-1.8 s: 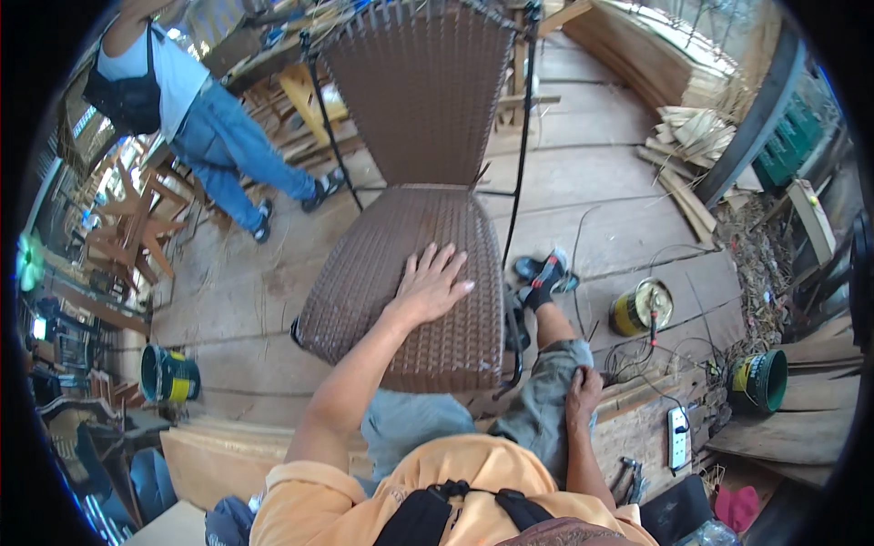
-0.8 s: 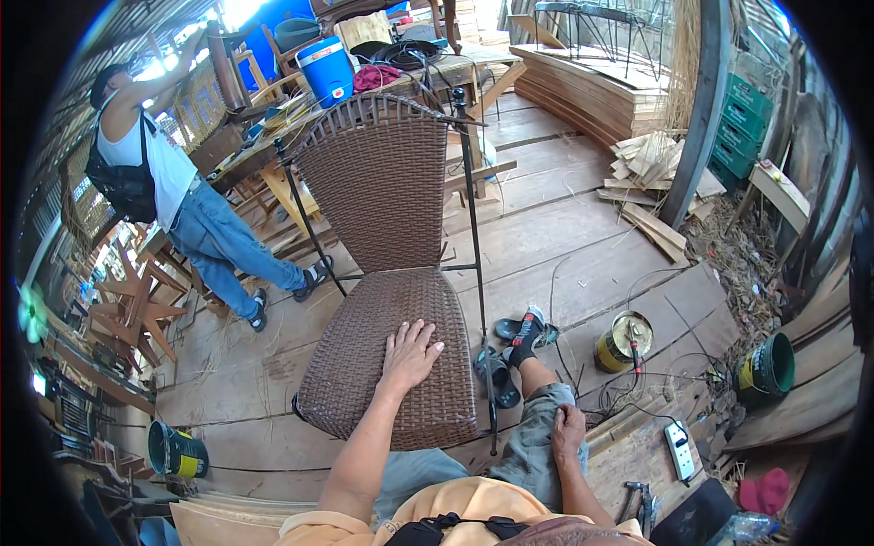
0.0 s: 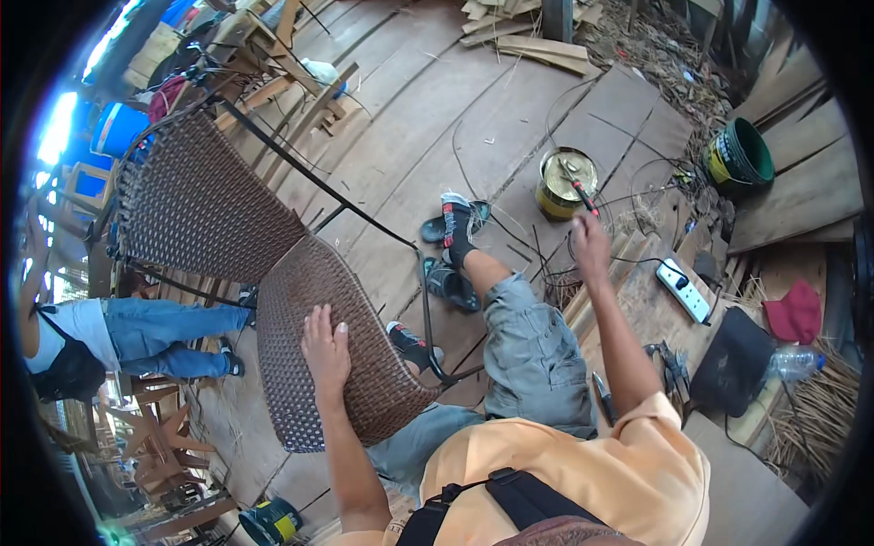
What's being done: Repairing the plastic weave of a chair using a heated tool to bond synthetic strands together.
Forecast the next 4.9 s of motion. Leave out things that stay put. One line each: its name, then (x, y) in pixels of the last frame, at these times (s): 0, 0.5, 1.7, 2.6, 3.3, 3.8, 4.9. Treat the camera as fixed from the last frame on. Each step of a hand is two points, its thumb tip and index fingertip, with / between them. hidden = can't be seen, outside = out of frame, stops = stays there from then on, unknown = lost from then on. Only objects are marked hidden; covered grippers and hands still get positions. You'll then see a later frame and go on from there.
brown woven chair with black metal frame: (294, 266) (289, 278) (298, 304) (312, 321) (323, 329) (323, 329) (328, 334)
black and red soldering iron: (579, 188) (590, 194) (397, 198) (355, 200) (349, 200) stops
left hand: (341, 326)/(326, 308) (346, 340)/(329, 324) (319, 254)/(316, 246) (326, 256)/(321, 248) stops
right hand: (574, 222)/(574, 217) (593, 210)/(603, 205) (413, 201)/(412, 186) (365, 199)/(364, 183) (356, 196)/(354, 182) (352, 195)/(348, 179) (353, 196)/(347, 183)

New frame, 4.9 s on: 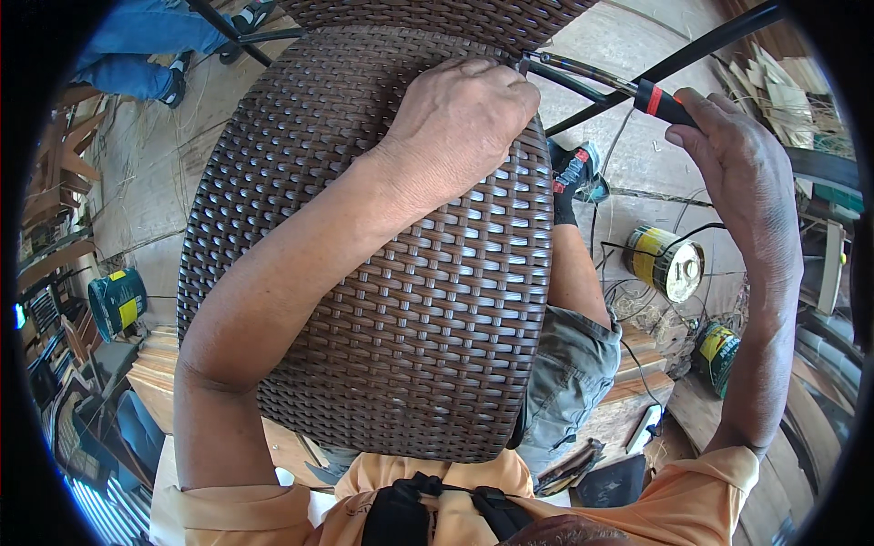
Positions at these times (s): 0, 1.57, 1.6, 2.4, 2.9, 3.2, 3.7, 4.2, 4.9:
brown woven chair with black metal frame: (382, 225) (380, 244) (382, 245) (378, 250) (389, 249) (397, 258) (388, 244) (390, 228) (370, 259)
black and red soldering iron: (645, 96) (644, 91) (644, 93) (637, 91) (643, 100) (726, 174) (626, 193) (621, 211) (676, 257)
left hand: (515, 107)/(521, 97) (526, 93)/(518, 89) (530, 89)/(517, 89) (503, 60)/(508, 74) (492, 40)/(504, 57) (494, 14)/(510, 61) (503, 53)/(456, 59) (509, 45)/(450, 51) (517, 29)/(449, 40)
right hand: (674, 131)/(680, 101) (679, 126)/(689, 102) (678, 127)/(688, 98) (673, 131)/(685, 98) (678, 147)/(689, 112) (714, 212)/(721, 202) (603, 218)/(605, 205) (597, 232)/(596, 214) (662, 263)/(649, 257)

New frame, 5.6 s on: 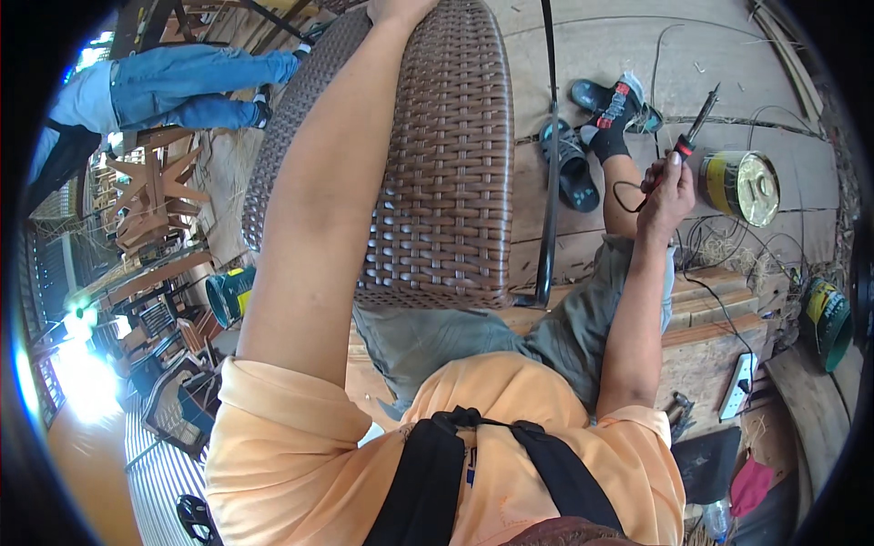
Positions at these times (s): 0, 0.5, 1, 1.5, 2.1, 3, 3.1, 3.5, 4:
brown woven chair with black metal frame: (417, 150) (412, 129) (407, 129) (391, 129) (406, 125) (367, 95) (366, 97) (387, 93) (375, 122)
black and red soldering iron: (687, 141) (665, 132) (667, 129) (673, 127) (682, 148) (621, 188) (635, 179) (728, 70) (685, 0)
left hand: outside outside outside outside (399, 9)/outside (246, 197)/(277, 176) (244, 197)/(274, 175) (244, 196)/(284, 178) (246, 205)/(283, 199)
right hand: (675, 155)/(663, 156) (649, 149)/(640, 145) (654, 146)/(644, 141) (659, 144)/(649, 139) (651, 145)/(647, 143) (558, 206)/(557, 201) (583, 178)/(577, 172) (666, 64)/(644, 71) (622, 9)/(609, 28)

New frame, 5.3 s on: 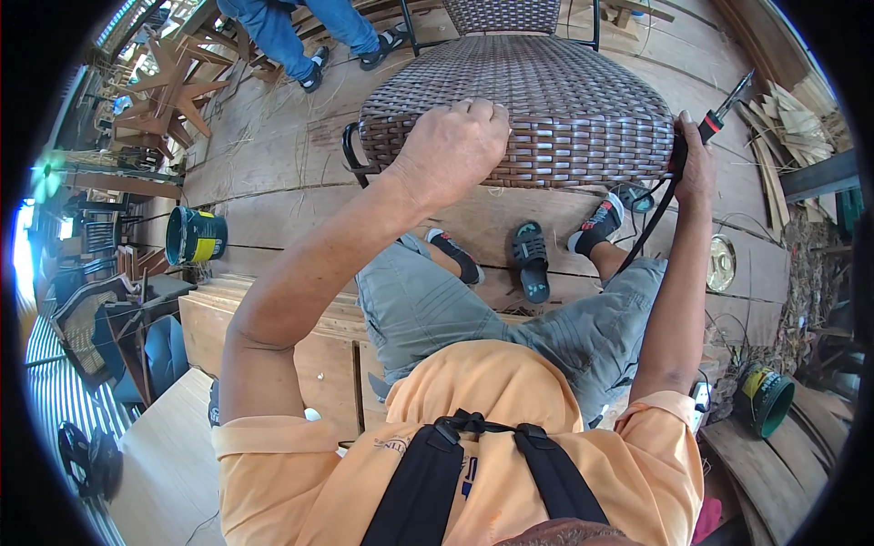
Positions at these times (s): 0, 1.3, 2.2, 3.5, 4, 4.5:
brown woven chair with black metal frame: (519, 89) (563, 102) (594, 107) (605, 120) (604, 119) hidden
black and red soldering iron: (713, 121) (714, 249) (576, 226) (584, 229) stops
left hand: (490, 137)/(490, 120) (587, 176)/(601, 135) (595, 173)/(577, 176) (595, 180)/(577, 186) (593, 180)/(576, 186) unknown
right hand: (683, 114)/(670, 123) (685, 231)/(667, 240) (567, 239)/(572, 240) (579, 243)/(592, 249) stops

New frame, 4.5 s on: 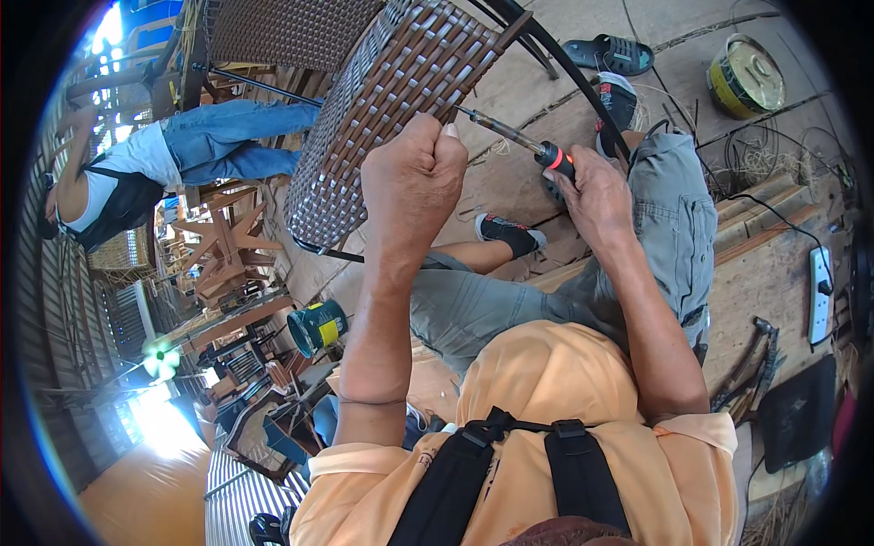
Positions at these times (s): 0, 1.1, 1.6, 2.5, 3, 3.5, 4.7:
brown woven chair with black metal frame: hidden (372, 94) (357, 95) (342, 64) (359, 64) (372, 34) (380, 34)
black and red soldering iron: (545, 153) (581, 145) (565, 151) (578, 139) (614, 118) (657, 99) (606, 110)
right hand: (557, 177)/(570, 165) (565, 169)/(579, 164) (554, 172)/(569, 168) (564, 163)/(579, 164) (589, 145)/(594, 142) (667, 127)/(685, 120) (622, 138)/(636, 122)

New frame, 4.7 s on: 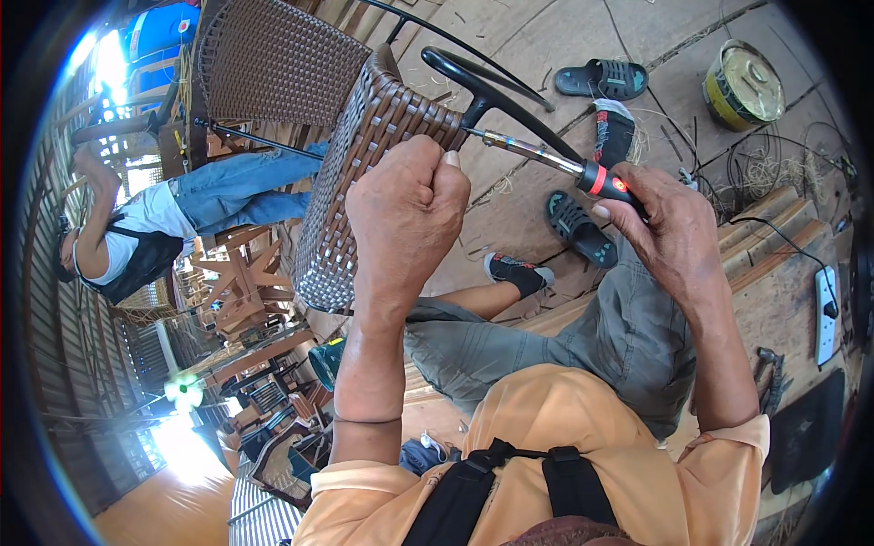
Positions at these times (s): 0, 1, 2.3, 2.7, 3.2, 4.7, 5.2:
brown woven chair with black metal frame: (348, 130) (342, 138) (343, 146) (346, 135) (347, 134) (348, 135) (330, 130)
black and red soldering iron: (587, 175) (587, 175) (586, 181) (605, 185) (583, 183) (591, 189) (588, 182)
left hand: (443, 165)/(432, 185) (441, 164)/(433, 182) (440, 160)/(435, 177) (438, 158)/(424, 176) (435, 161)/(424, 178) (440, 176)/(425, 196) (412, 173)/(376, 135)

